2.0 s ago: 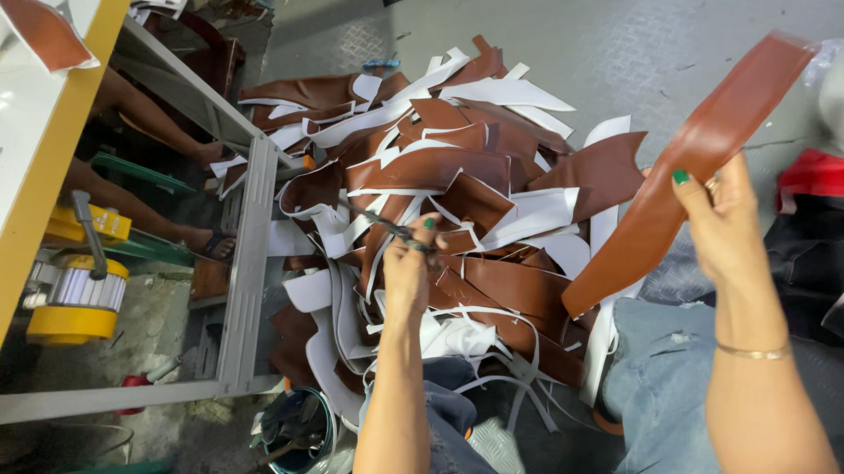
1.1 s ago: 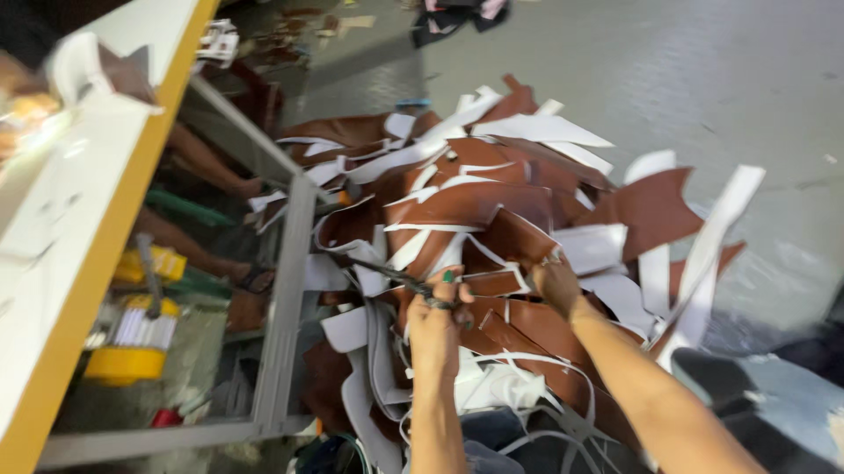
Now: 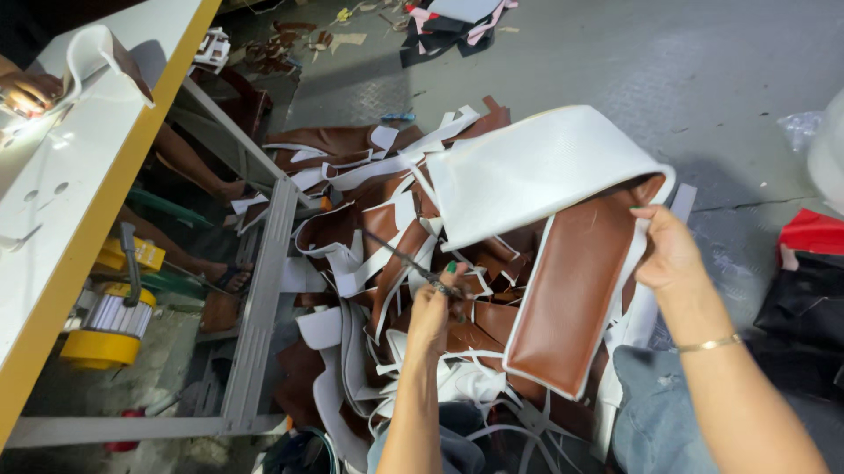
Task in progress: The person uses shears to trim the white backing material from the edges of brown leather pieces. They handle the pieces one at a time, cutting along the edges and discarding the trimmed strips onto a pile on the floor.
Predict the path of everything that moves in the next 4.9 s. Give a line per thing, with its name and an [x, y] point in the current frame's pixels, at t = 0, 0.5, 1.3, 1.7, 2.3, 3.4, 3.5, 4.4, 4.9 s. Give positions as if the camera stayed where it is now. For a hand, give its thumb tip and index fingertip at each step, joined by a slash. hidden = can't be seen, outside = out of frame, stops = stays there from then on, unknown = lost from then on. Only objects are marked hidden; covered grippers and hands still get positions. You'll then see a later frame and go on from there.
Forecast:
large metal shears: [425, 273] [454, 265] [375, 277] [549, 374] [550, 350] [530, 342] [527, 341] [466, 341] [501, 354]
long white-backed brown leather panel: [574, 217] [548, 243] [529, 267] [552, 249] [554, 266] [534, 283] [532, 282] [529, 286] [550, 292]
left hand: [453, 267]/[468, 271] [488, 281]/[498, 276] [412, 295]/[433, 292] [571, 451]/[576, 430] [581, 432]/[595, 412] [565, 411]/[583, 408] [567, 409]/[580, 407] [513, 382]/[525, 383] [531, 373]/[526, 370]
right hand: [634, 216]/[616, 201] [498, 299]/[483, 315] [524, 279]/[516, 276] [561, 265]/[560, 251] [560, 286]/[562, 266] [540, 306]/[537, 288] [541, 307]/[536, 289] [536, 313]/[525, 291] [576, 245]/[563, 243]

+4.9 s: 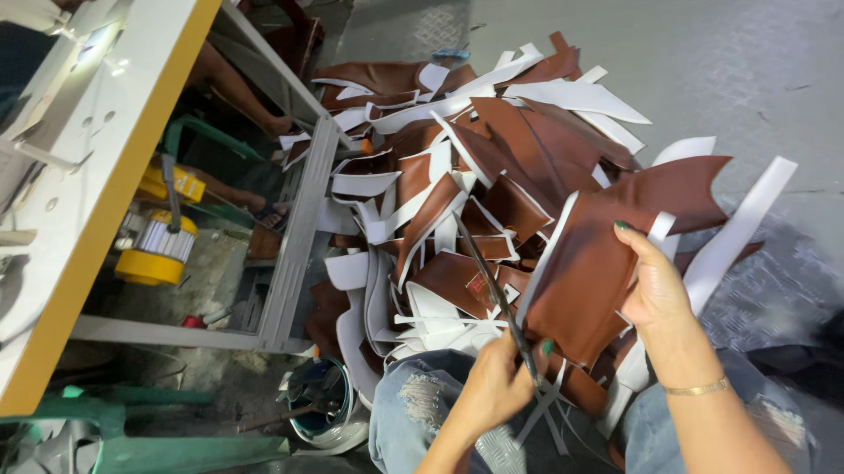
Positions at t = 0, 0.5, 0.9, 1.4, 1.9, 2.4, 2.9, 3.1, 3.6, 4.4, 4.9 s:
large metal shears: [514, 329] [538, 432] [539, 417] [539, 413] [543, 419] [545, 406] [544, 404] [539, 385] [537, 380] [530, 408] [531, 403]
long white-backed brown leather panel: [587, 270] [620, 244] [610, 251] [610, 252] [614, 255] [599, 271] [594, 272] [582, 282] [579, 287] [589, 294] [592, 304]
long white backing strip: hidden hidden hidden hidden hidden hidden [532, 361] [521, 365] [518, 365] [514, 400] [509, 404]
left hand: [542, 354]/[539, 349] outside outside outside outside outside outside [518, 466]/outside [525, 473]/outside outside outside
right hand: [623, 223]/[609, 219] [657, 209]/[642, 191] [641, 213]/[634, 191] [640, 217]/[639, 188] [639, 217]/[637, 190] [620, 230]/[618, 206] [610, 235]/[606, 212] [595, 245]/[592, 218] [606, 235]/[589, 220] [624, 221]/[616, 207] [622, 223]/[613, 210]

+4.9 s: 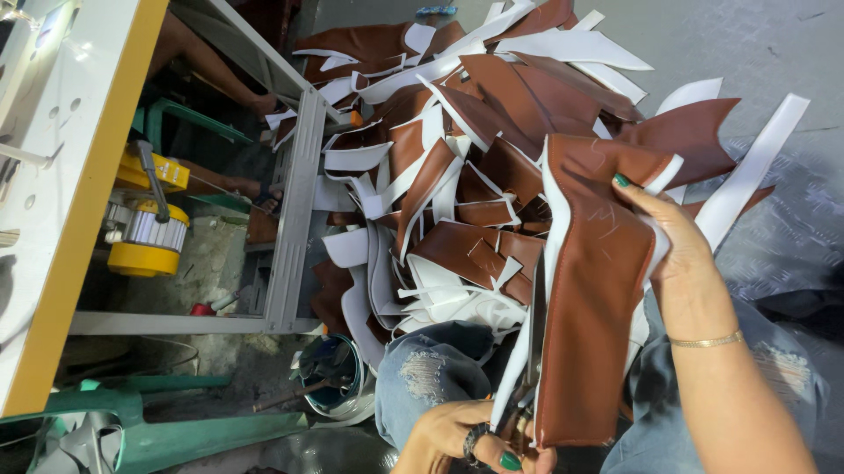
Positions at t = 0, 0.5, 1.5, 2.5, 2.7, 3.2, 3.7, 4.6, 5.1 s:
large metal shears: [534, 373] [539, 368] [541, 366] [544, 354] [541, 346] [541, 339] [542, 340] [533, 351] [529, 332]
long white-backed brown leather panel: [593, 270] [591, 268] [602, 250] [595, 256] [597, 254] [599, 227] [596, 234] [619, 181] [622, 203]
long white backing strip: [513, 375] [511, 388] [507, 409] [513, 389] [494, 382] [499, 392] [504, 389] [463, 383] [480, 370]
left hand: [504, 468]/[532, 466] [494, 444]/[517, 426] [505, 461]/[518, 463] [523, 459]/[544, 468] [508, 444]/[541, 459] [515, 434]/[549, 440] [522, 443]/[541, 449] [516, 444]/[538, 447] [525, 421]/[533, 396]
right hand: [622, 183]/[613, 170] [628, 189]/[617, 165] [641, 187]/[638, 162] [622, 201]/[612, 183] [623, 204]/[613, 191] [626, 214]/[625, 180] [619, 215]/[624, 180] [649, 200]/[638, 161] [660, 202]/[647, 164]

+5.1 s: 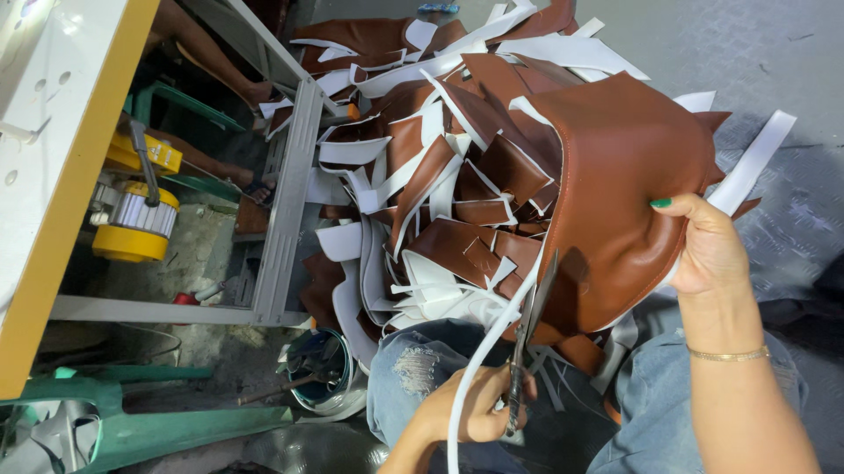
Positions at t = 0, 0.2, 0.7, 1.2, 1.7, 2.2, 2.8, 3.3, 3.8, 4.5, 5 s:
large metal shears: [526, 329] [531, 338] [533, 331] [535, 330] [533, 322] [499, 307] [536, 254] [525, 328] [535, 321] [537, 323] [519, 332]
long white-backed brown leather panel: [620, 204] [615, 192] [618, 199] [622, 195] [615, 192] [612, 190] [609, 233] [630, 220] [623, 229] [620, 231] [592, 242]
long white backing strip: [475, 366] [470, 371] [468, 371] [452, 360] [462, 362] [448, 351] [460, 348] [451, 408] [459, 392] [454, 394] [441, 395]
left hand: [520, 417]/[529, 392] [519, 413]/[525, 389] [530, 411]/[538, 384] [523, 410]/[549, 399] [527, 407]/[544, 395] [532, 356]/[536, 357] [530, 318]/[518, 291] [525, 411]/[529, 373] [542, 396]/[548, 360] [540, 395]/[557, 378] [531, 408]/[538, 377]
right hand: [658, 204]/[646, 166] [654, 205]/[639, 166] [652, 202]/[641, 165] [652, 204]/[644, 162] [647, 211]/[628, 168] [649, 236]/[642, 180] [640, 220]/[634, 176] [675, 210]/[673, 166] [658, 212]/[652, 173] [653, 216]/[652, 168] [629, 226]/[617, 192]

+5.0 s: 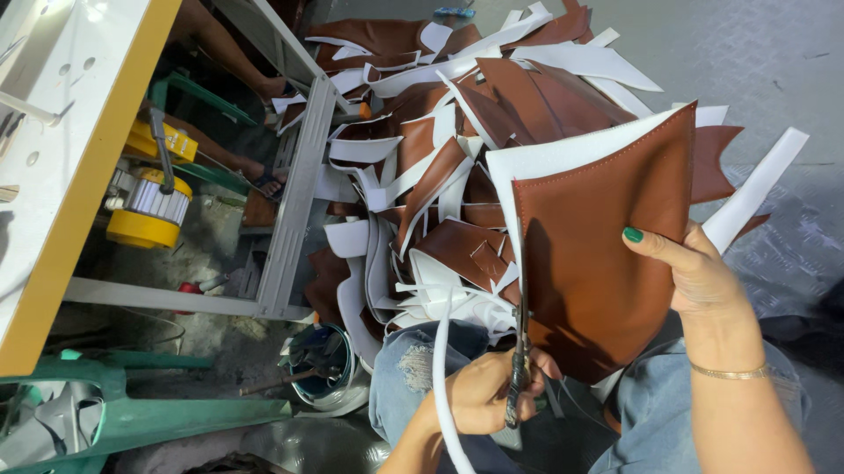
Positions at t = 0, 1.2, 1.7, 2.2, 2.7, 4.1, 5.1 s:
large metal shears: [521, 336] [514, 323] [505, 317] [491, 304] [494, 314] [541, 341] [540, 345]
long white-backed brown leather panel: [596, 250] [580, 256] [577, 260] [573, 266] [578, 266] [601, 196] [561, 218]
long white backing strip: [440, 395] [420, 408] [415, 409] [392, 406] [391, 406] [400, 396] [417, 402]
left hand: [530, 412]/[538, 381] [524, 424]/[555, 406] [519, 415]/[548, 404] [509, 403]/[539, 380] [509, 407]/[535, 402] [581, 413]/[599, 422] [544, 448]/[572, 430]
right hand: [634, 235]/[623, 201] [617, 249]/[602, 216] [616, 254]/[603, 217] [609, 264]/[594, 237] [618, 264]/[603, 230] [623, 230]/[602, 220] [580, 238]/[579, 219]

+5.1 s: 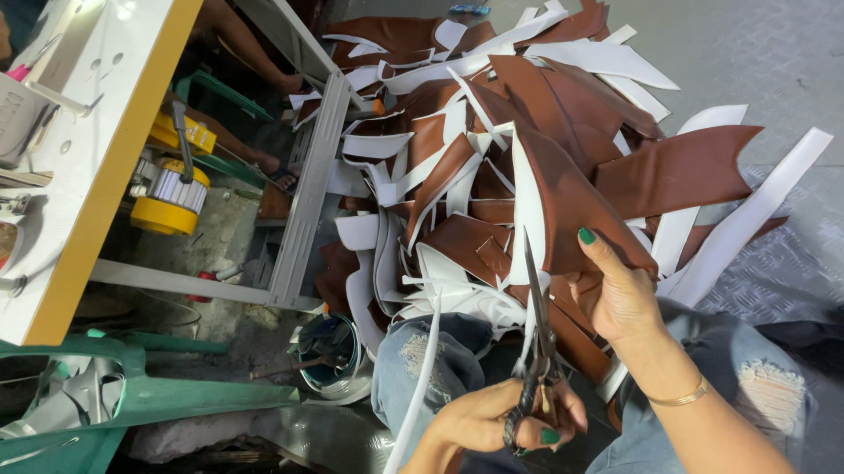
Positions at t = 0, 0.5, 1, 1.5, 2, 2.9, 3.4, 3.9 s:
large metal shears: [543, 342] [553, 344] [541, 341] [539, 346] [529, 331] [531, 320] stops
left hand: [543, 443]/[572, 427] [568, 415]/[577, 390] [545, 438]/[565, 431] [536, 437]/[564, 426] [536, 409]/[540, 375] [545, 381]/[543, 348] [546, 381]/[553, 354] [544, 387]/[546, 350]
right hand: [588, 238]/[588, 219] [587, 251]/[595, 229] [582, 248]/[583, 231] [580, 250]/[586, 235] [577, 255]/[583, 234] [579, 259]/[579, 260] [580, 256]/[582, 251] [578, 262]/[581, 245]

